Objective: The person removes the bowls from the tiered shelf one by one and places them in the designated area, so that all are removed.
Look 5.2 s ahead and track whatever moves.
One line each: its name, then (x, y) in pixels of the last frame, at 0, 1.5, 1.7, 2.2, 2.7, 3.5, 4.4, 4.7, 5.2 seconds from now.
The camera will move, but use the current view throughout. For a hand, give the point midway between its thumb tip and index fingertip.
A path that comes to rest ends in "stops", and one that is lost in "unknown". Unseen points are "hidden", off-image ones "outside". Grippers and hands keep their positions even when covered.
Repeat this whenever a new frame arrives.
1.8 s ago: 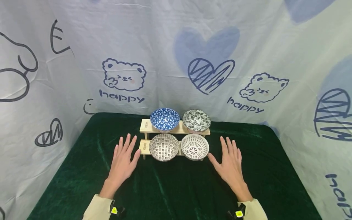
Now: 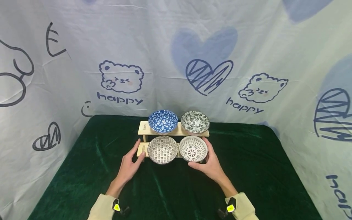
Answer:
white bowl with radial pattern: (193, 149) (196, 149) (198, 150) (206, 150) (213, 148) (220, 147) (225, 139) (223, 137) (222, 136)
right hand: (194, 146) (197, 147) (199, 147) (206, 147) (212, 147) (219, 146) (224, 138) (223, 136) (221, 135)

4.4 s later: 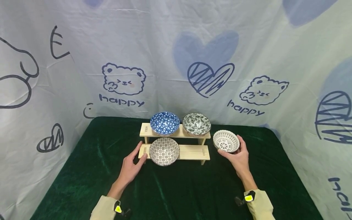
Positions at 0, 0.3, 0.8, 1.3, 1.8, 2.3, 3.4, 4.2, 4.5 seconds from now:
right hand: (225, 140) (224, 138) (222, 137) (222, 137) (223, 137) (222, 137) (222, 137) (220, 143) (208, 149)

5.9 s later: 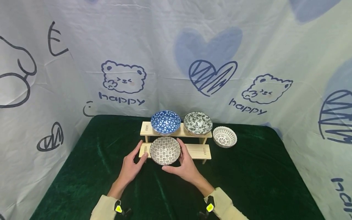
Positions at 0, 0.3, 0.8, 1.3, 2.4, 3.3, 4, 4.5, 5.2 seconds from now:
brown checkered bowl: (165, 150) (165, 150) (165, 150) (165, 152) (167, 151) (166, 150) (169, 150) (173, 152) (182, 153)
right hand: (170, 149) (169, 147) (168, 147) (168, 149) (170, 148) (169, 148) (173, 148) (176, 150) (185, 152)

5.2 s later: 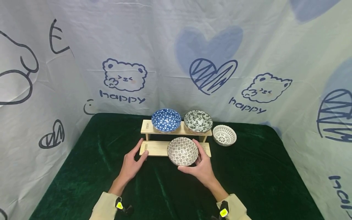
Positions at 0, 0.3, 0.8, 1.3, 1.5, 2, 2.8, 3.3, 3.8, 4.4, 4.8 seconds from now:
brown checkered bowl: (183, 152) (186, 151) (194, 150) (203, 151) (208, 151) (216, 150) (227, 145) (235, 137) (241, 130) (252, 128) (253, 130)
right hand: (185, 150) (188, 149) (195, 149) (204, 150) (209, 150) (216, 149) (226, 144) (234, 138) (239, 131) (249, 128) (249, 130)

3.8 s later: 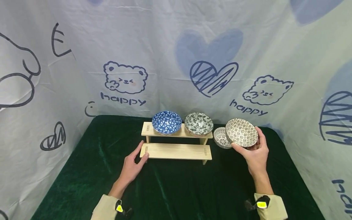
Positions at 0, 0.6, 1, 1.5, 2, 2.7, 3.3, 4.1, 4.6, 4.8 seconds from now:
brown checkered bowl: (241, 133) (253, 130) (254, 132) (255, 137) (253, 140) stops
right hand: (239, 134) (250, 131) (250, 132) (251, 137) (249, 140) (249, 140) (250, 140) (256, 138) (261, 136) (260, 133)

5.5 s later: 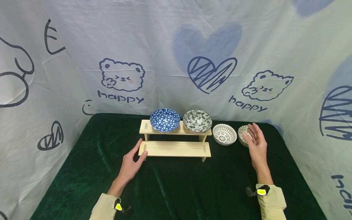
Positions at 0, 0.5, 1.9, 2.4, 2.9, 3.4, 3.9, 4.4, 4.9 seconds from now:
right hand: (244, 126) (230, 129) (202, 123) (200, 122) (201, 122) (198, 123) stops

